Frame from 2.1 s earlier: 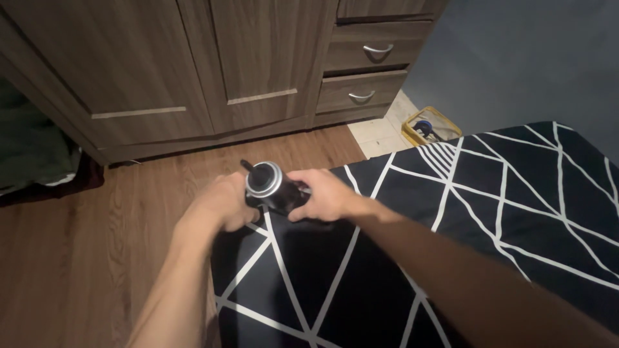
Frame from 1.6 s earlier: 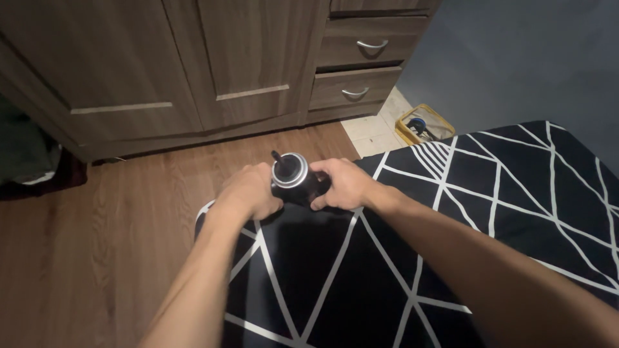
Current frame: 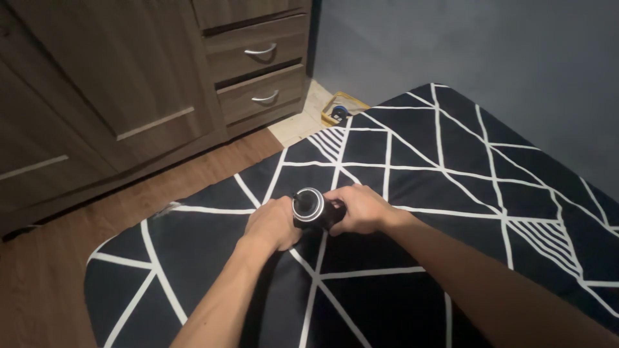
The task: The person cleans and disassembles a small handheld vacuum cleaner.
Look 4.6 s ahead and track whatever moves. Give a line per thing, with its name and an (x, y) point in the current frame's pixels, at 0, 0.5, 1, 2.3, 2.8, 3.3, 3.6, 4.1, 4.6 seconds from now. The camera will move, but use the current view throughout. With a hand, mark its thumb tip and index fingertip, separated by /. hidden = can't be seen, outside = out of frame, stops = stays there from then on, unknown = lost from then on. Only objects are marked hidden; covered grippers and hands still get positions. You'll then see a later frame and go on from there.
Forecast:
black handheld vacuum cleaner: (314, 209) (346, 207) (381, 207) (497, 207) (422, 189) (361, 193) (367, 182) (402, 169) (309, 191)
left hand: (292, 231)/(291, 223) (322, 231)/(320, 218) (359, 228)/(356, 213) (473, 215)/(464, 206) (408, 203)/(404, 190) (350, 210)/(341, 203) (359, 201)/(352, 197) (391, 190)/(385, 185) (295, 217)/(282, 212)
right hand: (335, 236)/(322, 207) (365, 233)/(356, 211) (394, 235)/(386, 202) (496, 219)/(519, 201) (440, 229)/(463, 187) (405, 254)/(398, 203) (408, 243)/(411, 194) (431, 227)/(441, 184) (427, 221)/(440, 182)

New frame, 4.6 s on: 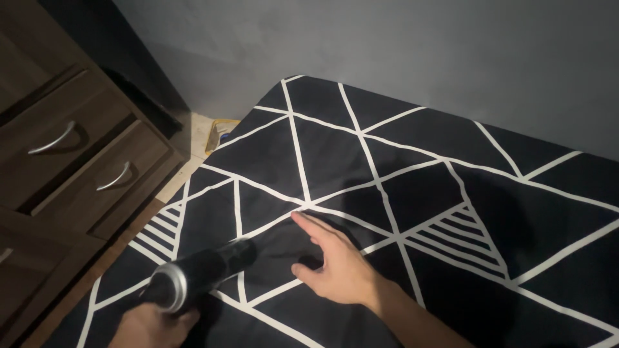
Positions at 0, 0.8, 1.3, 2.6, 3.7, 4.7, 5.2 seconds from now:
black handheld vacuum cleaner: (195, 274) (253, 208) (358, 197) (308, 236) (262, 322) (329, 234) (320, 249)
left hand: (188, 318)/(174, 318) (244, 244)/(244, 245) (342, 223)/(346, 208) (292, 267)/(294, 248) (262, 343)/(264, 318) (338, 270)/(322, 259) unknown
right hand: (294, 269)/(293, 212) (317, 238)/(323, 192) (364, 217)/(365, 171) (325, 259)/(317, 207) outside/(262, 307) (337, 254)/(322, 218) (273, 319)/(258, 301)

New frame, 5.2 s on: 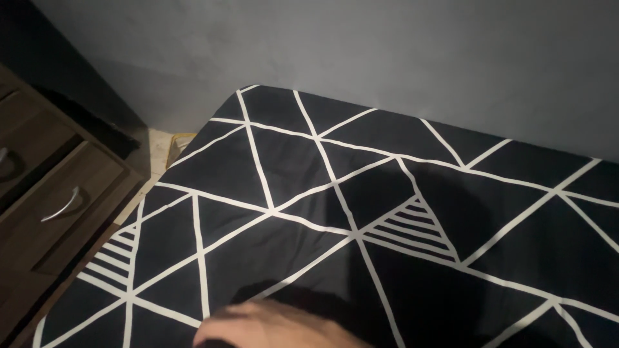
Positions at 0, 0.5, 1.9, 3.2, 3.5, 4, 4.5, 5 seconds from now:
black handheld vacuum cleaner: (272, 275) (266, 289) (397, 166) (255, 213) (203, 254) (143, 317) outside outside
right hand: outside/(203, 344) (266, 278)/(265, 261) (395, 150)/(387, 152) (248, 192)/(243, 196) (190, 236)/(188, 239) (103, 314)/(128, 310) outside outside

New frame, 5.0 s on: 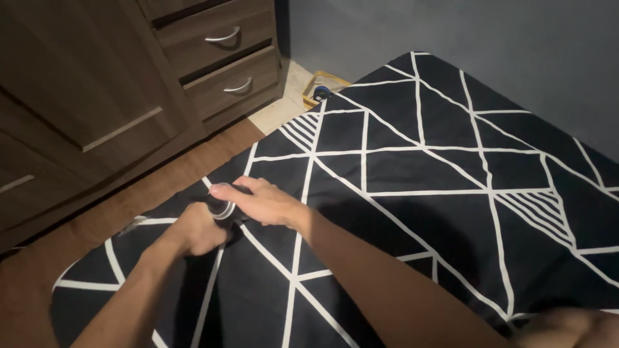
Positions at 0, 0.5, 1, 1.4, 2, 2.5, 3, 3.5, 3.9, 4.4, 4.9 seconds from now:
black handheld vacuum cleaner: (223, 208) (271, 185) (344, 174) (406, 175) (481, 171) (519, 168) (551, 164) (532, 162) (483, 164) (409, 199) (352, 202)
left hand: (227, 234)/(228, 225) (271, 215)/(273, 203) (331, 199)/(332, 195) (384, 197)/(387, 193) (455, 191)/(451, 188) (488, 182)/(491, 179) (521, 178)/(522, 173) (496, 172)/(499, 175) (453, 182)/(456, 182) (380, 221)/(384, 215) (332, 226)/(334, 216)
right hand: (213, 189)/(229, 195) (269, 166)/(275, 171) (350, 154)/(344, 162) (411, 163)/(401, 172) (488, 175)/(481, 160) (520, 168)/(522, 155) (551, 164)/(563, 153) (529, 162)/(552, 145) (482, 170)/(500, 149) (402, 210)/(420, 182) (342, 218)/(355, 187)

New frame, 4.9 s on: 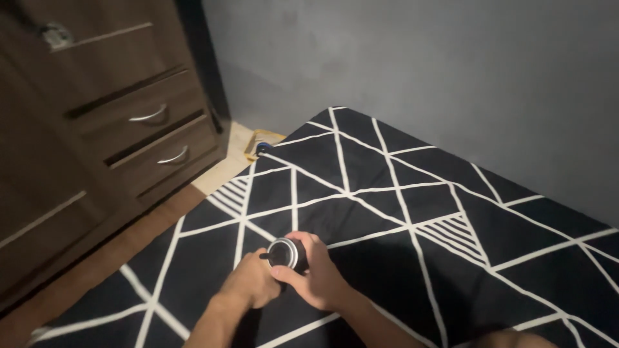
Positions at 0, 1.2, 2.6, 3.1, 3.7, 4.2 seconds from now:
black handheld vacuum cleaner: (288, 254) (206, 298) (341, 220) (351, 201) (435, 189) (466, 194)
left hand: (274, 281)/(276, 270) (194, 332)/(193, 317) (332, 241)/(324, 229) (343, 220)/(345, 214) (415, 200)/(412, 190) (437, 208)/(446, 196)
right hand: (277, 272)/(288, 240) (189, 325)/(200, 281) (333, 231)/(348, 198) (382, 203)/(362, 215) (455, 192)/(431, 195) (493, 203)/(468, 198)

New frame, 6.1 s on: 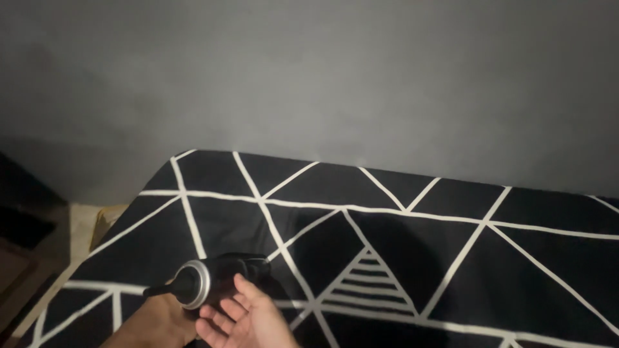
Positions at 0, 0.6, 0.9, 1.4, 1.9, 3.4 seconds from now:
black handheld vacuum cleaner: (215, 277) (183, 328) outside outside outside hidden
left hand: (199, 317)/(203, 311) outside outside outside outside outside
right hand: (239, 277)/(223, 290) (208, 322)/(192, 341) outside outside outside unknown

